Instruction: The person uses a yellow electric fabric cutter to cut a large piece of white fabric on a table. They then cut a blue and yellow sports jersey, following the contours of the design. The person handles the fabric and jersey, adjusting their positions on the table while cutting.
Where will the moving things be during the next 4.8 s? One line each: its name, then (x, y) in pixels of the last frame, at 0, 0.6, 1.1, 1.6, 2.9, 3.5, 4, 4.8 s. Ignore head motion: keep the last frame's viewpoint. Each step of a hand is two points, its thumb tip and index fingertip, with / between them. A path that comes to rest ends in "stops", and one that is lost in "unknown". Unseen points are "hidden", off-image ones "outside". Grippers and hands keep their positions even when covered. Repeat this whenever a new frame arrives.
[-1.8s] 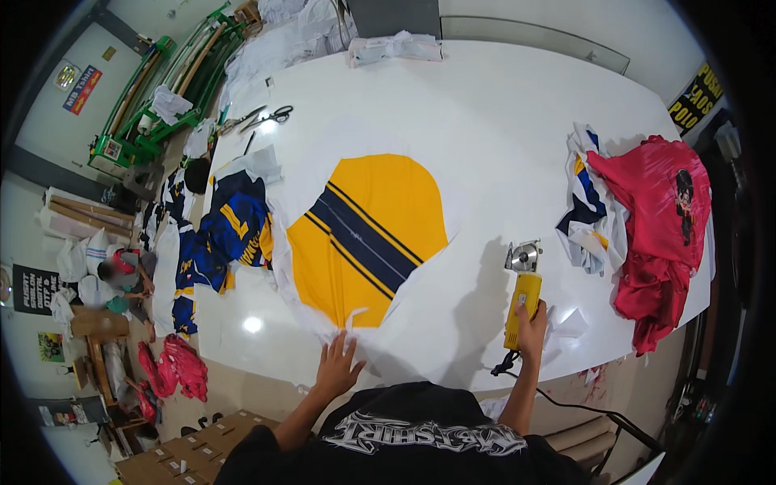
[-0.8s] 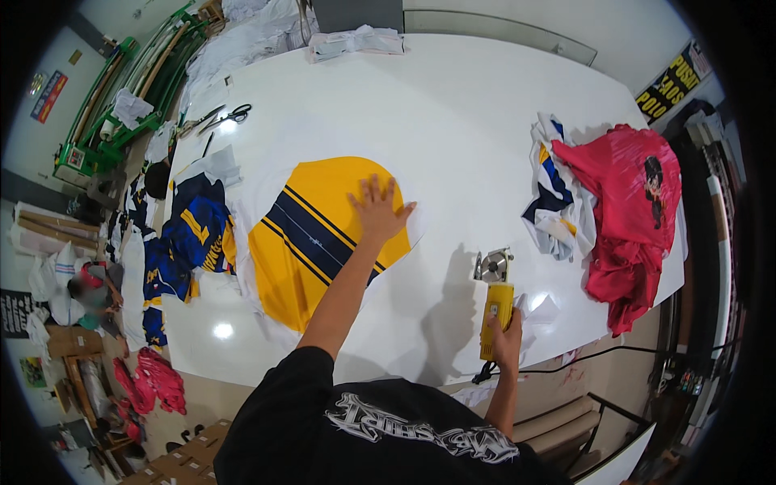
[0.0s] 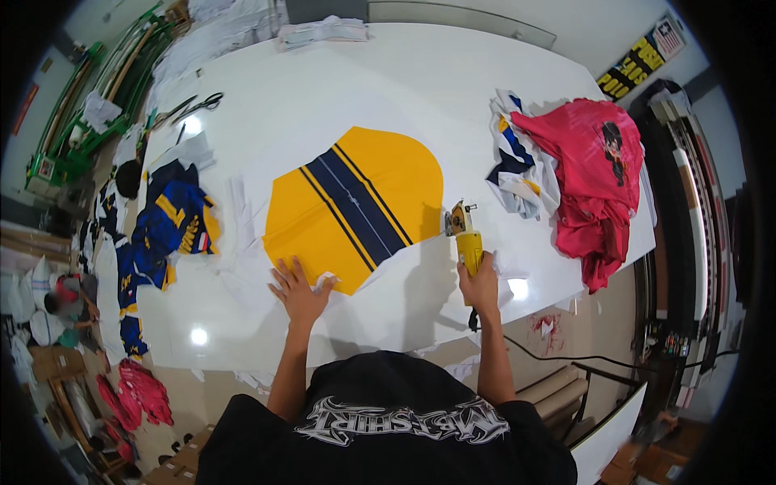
yellow electric fabric cutter: (468, 245) (452, 297) (444, 318) (432, 298) (412, 262) (397, 241) (385, 225) (364, 195)
yellow and navy sleeve panel: (395, 184) (395, 201) (398, 194) stops
yellow and navy sleeve panel: (316, 227) (314, 249) stops
left hand: (331, 280)/(292, 258) (340, 316)/(298, 290) (320, 381)/(325, 370) (332, 320)/(332, 311) (313, 334)/(277, 306) (316, 337)/(279, 309) stops
right hand: (462, 265)/(480, 256) (458, 322)/(472, 298) (449, 341)/(462, 316) (436, 321)/(450, 302) (418, 286)/(432, 264) (404, 265)/(418, 241) (392, 247)/(406, 226) (370, 217)/(384, 195)

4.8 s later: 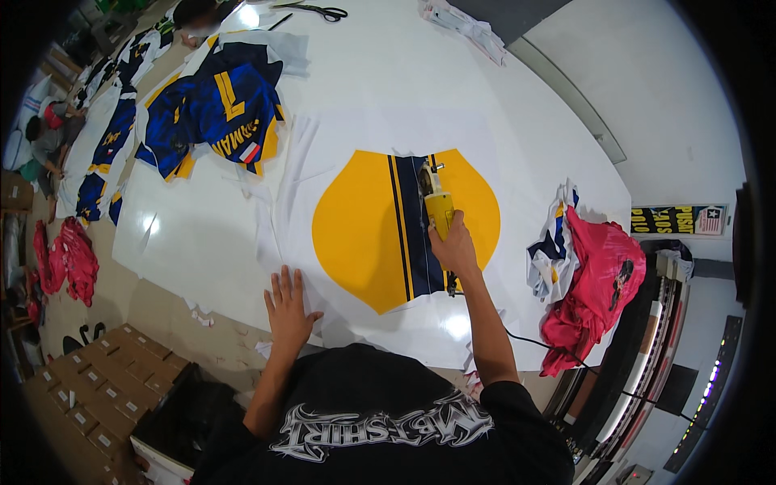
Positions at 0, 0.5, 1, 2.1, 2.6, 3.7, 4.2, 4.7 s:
yellow electric fabric cutter: (438, 205) (435, 181) (425, 104) (476, 361) (437, 331) (448, 289) (458, 276) (477, 248)
yellow and navy sleeve panel: (464, 211) (464, 211) (464, 211) (436, 209) (405, 192) (406, 191) (407, 191) hidden
yellow and navy sleeve panel: (365, 229) (365, 229) (367, 229) (304, 263) stops
left hand: (317, 314)/(296, 271) (319, 317)/(297, 273) (315, 304)/(294, 267) (432, 152)/(430, 127) (405, 225)/(396, 176) (402, 236)/(401, 183) (405, 237)/(404, 184) unknown
right hand: (433, 228)/(454, 216) (430, 204)/(450, 196) (423, 117)/(444, 114) (469, 368)/(477, 368) (423, 349)/(444, 345) (433, 306)/(453, 306) (441, 289)/(459, 294) (463, 257)/(480, 264)

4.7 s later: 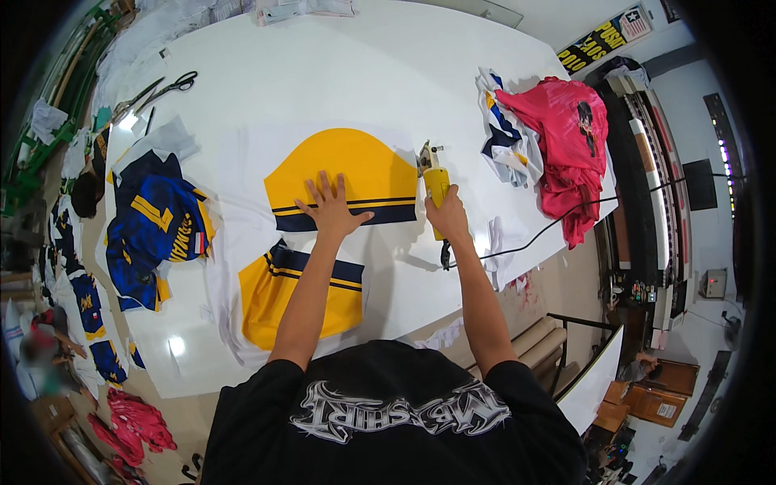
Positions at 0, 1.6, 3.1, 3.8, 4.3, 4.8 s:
yellow electric fabric cutter: (435, 183) (483, 260) (470, 236) (468, 201) (464, 184) (454, 169)
yellow and navy sleeve panel: hidden (396, 180) (389, 205) stops
right hand: (429, 199)/(448, 194) (484, 283)/(498, 266) (468, 256)/(481, 244) (470, 221)/(482, 207) (469, 203)/(477, 187) (463, 187)/(469, 168)

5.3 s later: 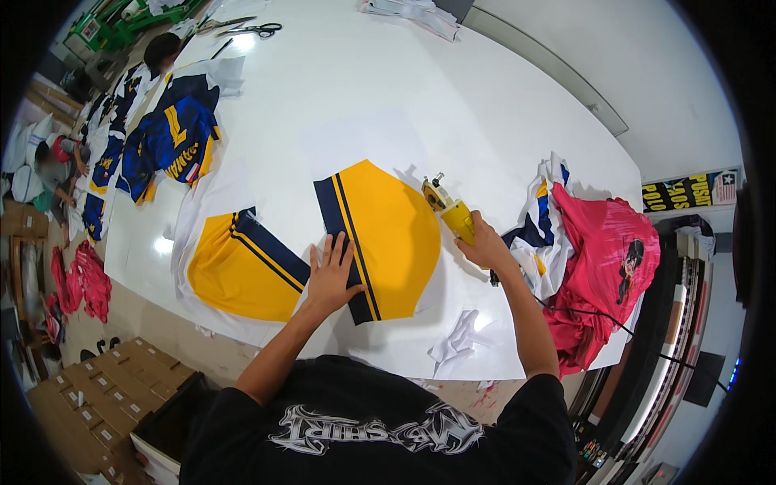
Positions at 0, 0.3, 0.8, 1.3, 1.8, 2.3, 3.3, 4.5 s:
yellow electric fabric cutter: (456, 217) (452, 205) (437, 188) (419, 177) (392, 156) (439, 160) (383, 307) (351, 262)
yellow and navy sleeve panel: (381, 240) (381, 239) (381, 239) (381, 239) (379, 240) (286, 265) (301, 291) (298, 289)
right hand: (459, 241)/(472, 219) (458, 231)/(467, 206) (447, 213)/(453, 186) (430, 201)/(436, 175) (402, 180)/(412, 157) (429, 175)/(447, 166) (386, 332)/(403, 309) (355, 288)/(371, 264)

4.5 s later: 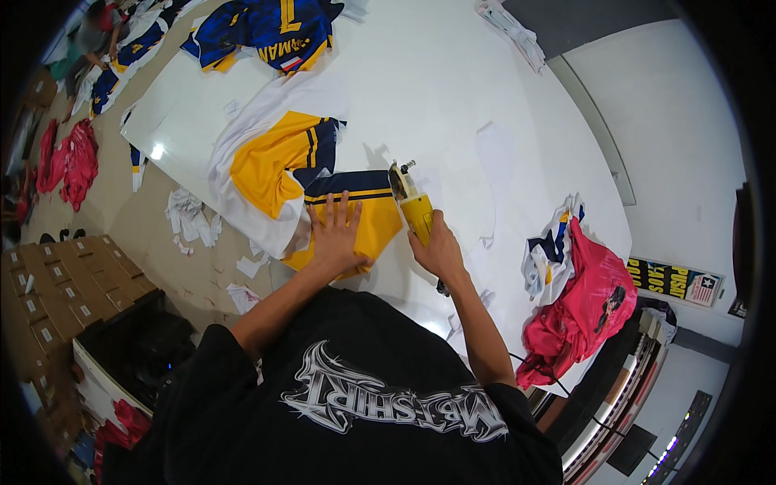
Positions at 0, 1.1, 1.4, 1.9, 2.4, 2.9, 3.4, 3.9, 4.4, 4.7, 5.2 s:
yellow electric fabric cutter: (416, 210) (454, 221) (474, 254) (472, 288) (477, 299) (464, 275) (480, 289) (420, 256) (419, 234) (419, 227) (419, 220)
yellow and navy sleeve panel: (349, 219) (352, 247) (274, 49) (241, 68) stops
yellow and navy sleeve panel: (279, 160) (279, 160) (279, 160) (318, 156) (399, 199) (402, 114) (348, 140) stops
left hand: (370, 263)/(357, 202) (358, 229)/(368, 219) (239, 16)/outside (350, 153)/(333, 118) (442, 200)/(450, 169) (387, 141)/(371, 101) (307, 176)/(305, 117) (304, 183)/(304, 123) unknown
right hand: (413, 234)/(433, 218) (444, 233)/(461, 230) (464, 263)/(476, 265) (464, 293)/(468, 296) (468, 304)/(473, 307) (455, 282)/(463, 286) (469, 289)/(477, 297) (413, 279)/(435, 268) (410, 255)/(431, 248) (410, 247)/(431, 241) (406, 239)/(429, 237)

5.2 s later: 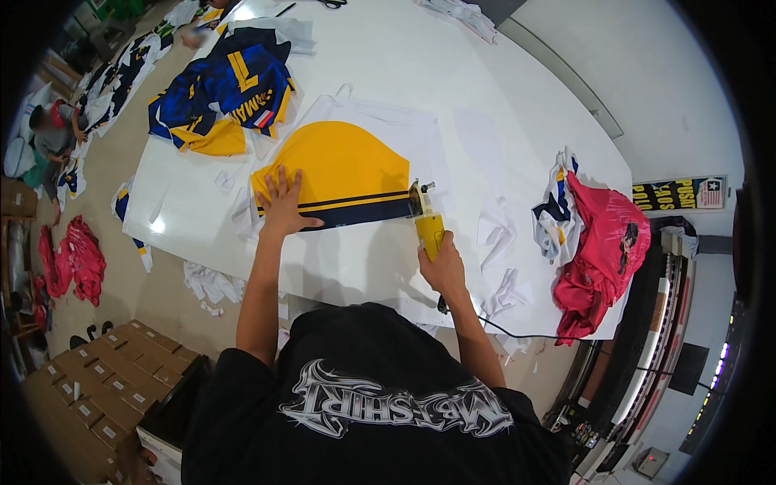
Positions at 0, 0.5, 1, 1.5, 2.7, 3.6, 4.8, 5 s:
yellow electric fabric cutter: (428, 228) (429, 201) (432, 134) (472, 196) (447, 280) (380, 291) (410, 247) (417, 236)
yellow and navy sleeve panel: (336, 175) (336, 182) (336, 189) (313, 212) (351, 171) (357, 179) stops
right hand: (422, 249)/(442, 239) (422, 221)/(441, 215) (423, 147)/(444, 145) (468, 195)/(472, 203) (438, 298)/(455, 292) (362, 305)/(387, 306) (394, 261)/(417, 264) (402, 252)/(425, 253)

